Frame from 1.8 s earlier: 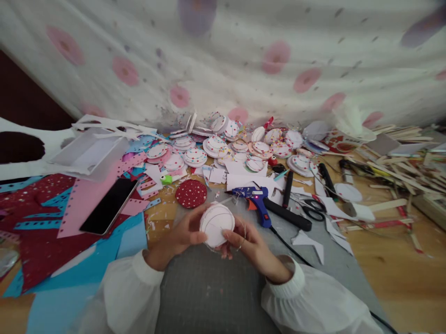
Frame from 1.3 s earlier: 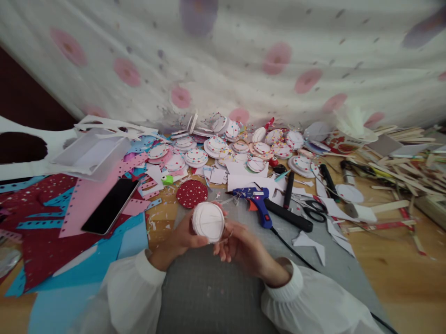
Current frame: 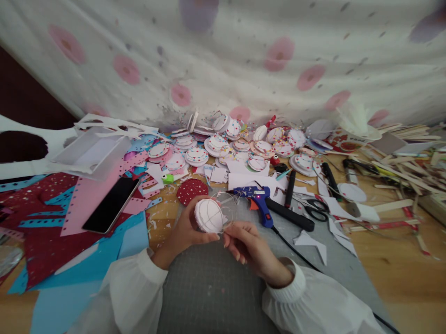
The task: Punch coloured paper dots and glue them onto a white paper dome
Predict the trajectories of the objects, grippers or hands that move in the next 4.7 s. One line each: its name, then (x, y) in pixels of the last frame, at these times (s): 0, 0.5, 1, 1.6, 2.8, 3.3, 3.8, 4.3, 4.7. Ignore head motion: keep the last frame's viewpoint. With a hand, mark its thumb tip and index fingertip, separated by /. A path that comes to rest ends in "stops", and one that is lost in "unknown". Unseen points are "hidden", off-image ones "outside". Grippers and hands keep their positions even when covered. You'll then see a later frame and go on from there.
left hand: (219, 238)/(212, 201) (220, 238)/(213, 202) (222, 241)/(214, 202) (217, 231)/(211, 201) (217, 248)/(213, 202) (217, 250)/(214, 202) (219, 248)/(214, 203) stops
right hand: (225, 225)/(225, 246) (226, 223)/(226, 242) (223, 225)/(224, 244) (232, 218)/(231, 236) (231, 240)/(216, 233) (233, 239)/(216, 236) (232, 238)/(215, 236) (233, 236)/(218, 235) (235, 235)/(219, 235)

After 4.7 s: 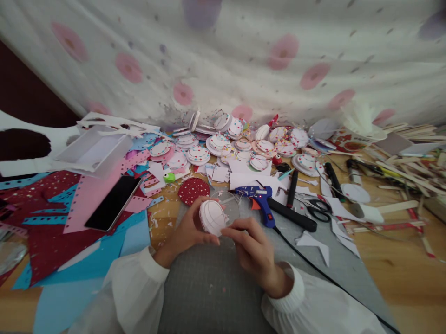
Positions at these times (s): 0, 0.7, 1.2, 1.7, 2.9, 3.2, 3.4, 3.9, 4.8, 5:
white layered paper dome with string loop: (213, 218) (211, 217) (212, 218) (213, 219) (212, 218) (211, 217) (212, 217) (215, 216) (218, 212) (220, 211)
left hand: (221, 246)/(215, 202) (219, 244)/(213, 201) (222, 247)/(216, 203) (219, 249)/(216, 203) (221, 248)/(214, 202) (222, 247)/(213, 202) (221, 244)/(213, 201) (221, 241)/(220, 203) (225, 232)/(226, 221) (225, 227)/(227, 218)
right hand: (237, 235)/(221, 234) (236, 236)/(218, 235) (238, 232)/(222, 233) (235, 235)/(217, 235) (234, 235)/(218, 235) (233, 236)/(217, 238) (231, 237)/(216, 237) (223, 237)/(216, 231) (230, 229)/(223, 232) (229, 229)/(223, 232)

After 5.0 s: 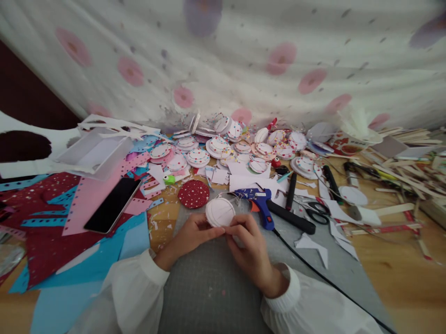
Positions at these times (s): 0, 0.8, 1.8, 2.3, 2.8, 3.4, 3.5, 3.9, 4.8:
white layered paper dome with string loop: (220, 213) (218, 212) (212, 217) stops
left hand: (225, 229)/(227, 221) (218, 222)/(223, 213) (220, 238)/(214, 204) (218, 241)/(214, 209) (215, 237)/(211, 207) (217, 238)/(206, 203) (217, 238)/(206, 205) (216, 237)/(206, 205) (217, 234)/(206, 205)
right hand: (230, 231)/(223, 234) (230, 222)/(230, 229) (230, 222)/(226, 231) (234, 225)/(231, 226) (230, 226)/(228, 230) (229, 226)/(228, 232) (230, 225)/(228, 232) (229, 226)/(228, 230) (226, 230)/(225, 221)

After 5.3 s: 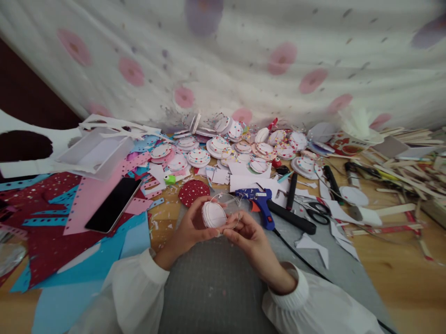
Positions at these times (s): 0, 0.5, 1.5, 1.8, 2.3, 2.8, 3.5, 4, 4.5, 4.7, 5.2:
white layered paper dome with string loop: (214, 216) (213, 217) (225, 211) (224, 213) (219, 216) (221, 228) (220, 219) (221, 218) (216, 220) stops
left hand: (218, 233)/(214, 202) (219, 230)/(216, 202) (220, 219)/(219, 230) (220, 221)/(218, 230) (209, 217)/(209, 228) unknown
right hand: (226, 230)/(229, 226) (222, 230)/(227, 224) (226, 224)/(240, 223) (225, 226)/(238, 225) (229, 233)/(236, 222) (230, 222)/(224, 231) (224, 236)/(223, 226) (227, 233)/(220, 230) (230, 226)/(232, 228) (229, 225)/(239, 228) (228, 233)/(218, 229)

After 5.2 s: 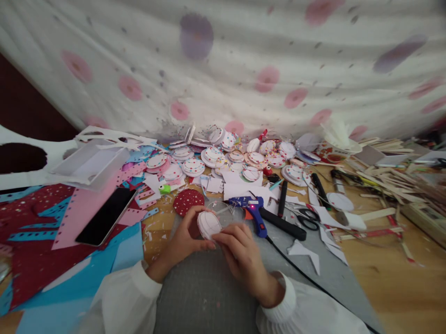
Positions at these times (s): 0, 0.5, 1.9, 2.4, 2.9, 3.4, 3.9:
right hand: (221, 242)/(211, 238) (227, 240)/(213, 241) (232, 237)/(215, 238) (229, 237)/(215, 240) (228, 237)/(215, 240) (222, 241)/(213, 236) (226, 241)/(211, 241)

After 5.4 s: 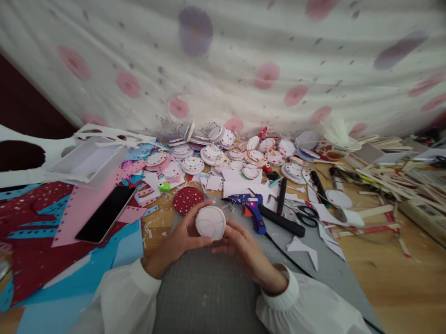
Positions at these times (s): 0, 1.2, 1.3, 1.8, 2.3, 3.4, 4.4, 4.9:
left hand: (212, 241)/(212, 203) (210, 230)/(215, 214) (210, 230)/(215, 215) (205, 240)/(216, 213) (209, 240)/(209, 210) (209, 238)/(209, 211) (211, 241)/(210, 209) (212, 241)/(211, 211)
right hand: (225, 227)/(215, 220) (223, 226)/(215, 221) (222, 226)/(215, 222) (226, 224)/(211, 229) (215, 237)/(215, 239) (219, 232)/(221, 240) (221, 232)/(221, 240) (217, 234)/(220, 241)

